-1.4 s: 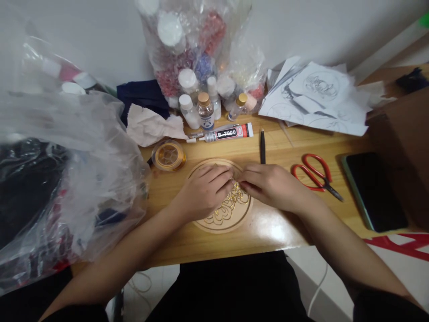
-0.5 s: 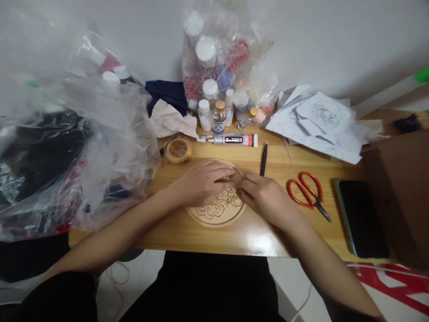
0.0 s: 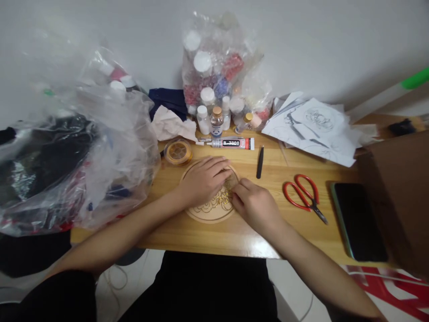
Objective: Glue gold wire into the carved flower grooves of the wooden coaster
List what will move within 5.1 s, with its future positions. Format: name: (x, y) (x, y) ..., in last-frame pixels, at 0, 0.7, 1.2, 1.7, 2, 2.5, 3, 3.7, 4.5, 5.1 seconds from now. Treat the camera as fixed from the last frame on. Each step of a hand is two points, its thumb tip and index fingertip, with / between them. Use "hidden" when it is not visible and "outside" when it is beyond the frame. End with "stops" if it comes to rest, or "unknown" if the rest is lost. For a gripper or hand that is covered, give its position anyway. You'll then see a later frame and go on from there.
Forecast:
left hand: (225, 180)/(232, 173) (222, 193)/(227, 189) stops

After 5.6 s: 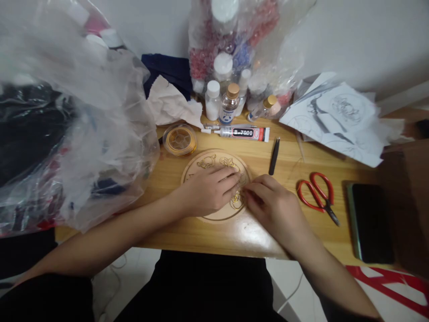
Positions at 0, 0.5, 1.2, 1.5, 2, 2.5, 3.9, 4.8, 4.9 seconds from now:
round carved wooden coaster: (216, 185) (216, 185) (215, 184) (215, 183) (215, 184) (215, 185) (220, 188) (212, 216) (212, 216)
piece of thin gold wire: hidden hidden hidden hidden (242, 187) (242, 186) (265, 167) (256, 285) (256, 307)
left hand: (236, 194)/(236, 185) (233, 192)/(238, 185) (233, 199)/(238, 185) (234, 198)/(239, 185) (234, 198)/(239, 185) (234, 199)/(239, 184) (221, 170)/(229, 158) (259, 280)/(250, 260) (260, 311)/(248, 280)
right hand: (248, 192)/(243, 190) (248, 189)/(243, 193) (246, 190)/(244, 191) (249, 191)/(245, 190) (249, 190)/(244, 190) (248, 187)/(241, 186) (270, 170)/(263, 171) (263, 294)/outside (263, 312)/outside

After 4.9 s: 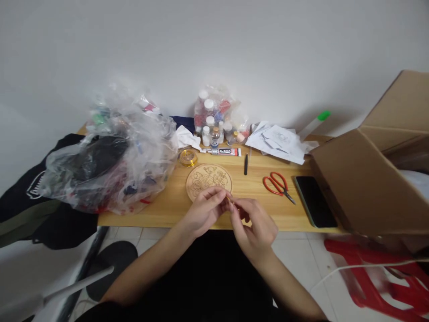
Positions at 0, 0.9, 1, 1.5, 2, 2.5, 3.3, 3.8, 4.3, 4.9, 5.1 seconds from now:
piece of thin gold wire: (229, 199) (230, 213) (229, 213) (228, 220) (237, 191) (226, 192) (223, 187) (223, 189) stops
left hand: (228, 192)/(227, 199) (229, 205)/(230, 214) (229, 205)/(228, 215) (225, 209)/(222, 220) (222, 209)/(221, 182) (213, 190)/(221, 181) (210, 202)/(216, 200) (209, 197)/(217, 193) stops
right hand: (234, 208)/(231, 200) (235, 223)/(233, 220) (234, 223)/(232, 220) (234, 227)/(233, 226) (244, 194)/(241, 192) (231, 193)/(229, 194) (227, 186)/(227, 192) (227, 189)/(226, 194) stops

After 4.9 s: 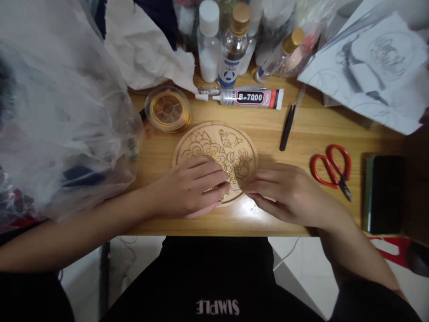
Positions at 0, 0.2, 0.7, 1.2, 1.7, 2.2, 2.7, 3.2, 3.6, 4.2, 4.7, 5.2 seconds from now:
round carved wooden coaster: (215, 164) (216, 164) (215, 166) (214, 166) (213, 169) (213, 171) (218, 172) (248, 196) (246, 195) (246, 195) (246, 195) (247, 183)
piece of thin gold wire: (240, 189) (240, 189) (247, 189) hidden hidden hidden hidden hidden (343, 244) (350, 241) (341, 234) (359, 272)
black tweezers: (288, 128) (288, 128) (288, 128) (286, 126) (422, 100) (260, 196) (273, 205) (354, 254) (342, 255) (346, 251) (334, 246) (344, 281)
left hand: (219, 199)/(227, 191) (219, 199)/(227, 191) (222, 212)/(229, 192) (223, 213)/(229, 193) (221, 214)/(230, 196) (223, 216)/(232, 199) (198, 203)/(173, 178) (217, 195)/(204, 190) (207, 229)/(199, 226) (193, 237)/(190, 235) (151, 255)/(146, 246) (232, 220)/(229, 199)
right hand: (251, 194)/(243, 194) (250, 195)/(243, 195) (257, 194)/(249, 194) (291, 115)/(295, 126) outside/(422, 101) (258, 209)/(261, 203) (280, 213)/(272, 212) (348, 259)/(329, 257) (338, 264)/(317, 257) (334, 255)/(324, 255) (322, 249)/(313, 250) (329, 292)/(321, 293)

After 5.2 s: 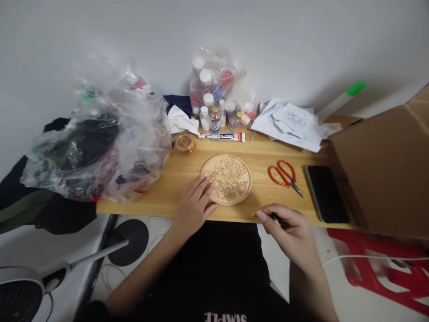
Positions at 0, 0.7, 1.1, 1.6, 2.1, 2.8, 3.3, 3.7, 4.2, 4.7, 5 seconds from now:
round carved wooden coaster: (226, 179) (236, 169) stops
piece of thin gold wire: (269, 201) (238, 206) (207, 210) (197, 218) (189, 189) (207, 176) (209, 177) (211, 184) (216, 186) (227, 198) (229, 198)
black tweezers: (271, 216) (248, 207) (250, 198) (249, 195) (247, 198) (243, 144) (224, 168) (225, 170) (222, 171) (254, 145) (246, 159)
left hand: (217, 203)/(215, 187) (235, 215)/(238, 213) (217, 201)/(217, 207) (210, 187)/(209, 193) (217, 167)/(218, 170) (207, 181)/(215, 179) (207, 183)/(214, 181) (211, 189)/(214, 190) (215, 195)/(215, 195) (221, 192)/(215, 196) (223, 191)/(217, 194)
right hand: (257, 213)/(259, 222) (237, 205)/(240, 221) (241, 200)/(241, 193) (242, 194)/(244, 188) (241, 195)/(244, 191) (245, 142)/(238, 138) (220, 170)/(219, 169) (223, 168)/(219, 167) (221, 171)/(218, 167) (252, 138)/(237, 143) (232, 163)/(229, 157)

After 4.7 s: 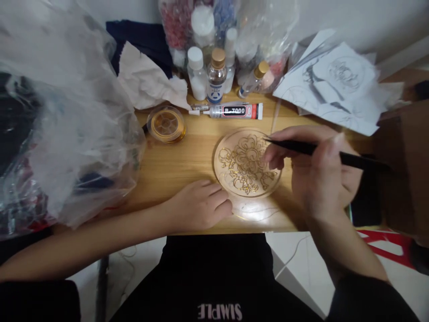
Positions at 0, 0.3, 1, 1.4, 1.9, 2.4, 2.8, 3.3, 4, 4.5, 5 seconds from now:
piece of thin gold wire: (240, 215) (242, 214) (241, 206) stops
black tweezers: (322, 154) (279, 165) (260, 170) (260, 174) (258, 176) (257, 175) (255, 180) stops
right hand: (318, 137)/(273, 141) (250, 168)/(246, 159) (240, 175)/(238, 170) (240, 178)/(237, 172) (240, 179)/(236, 173) stops

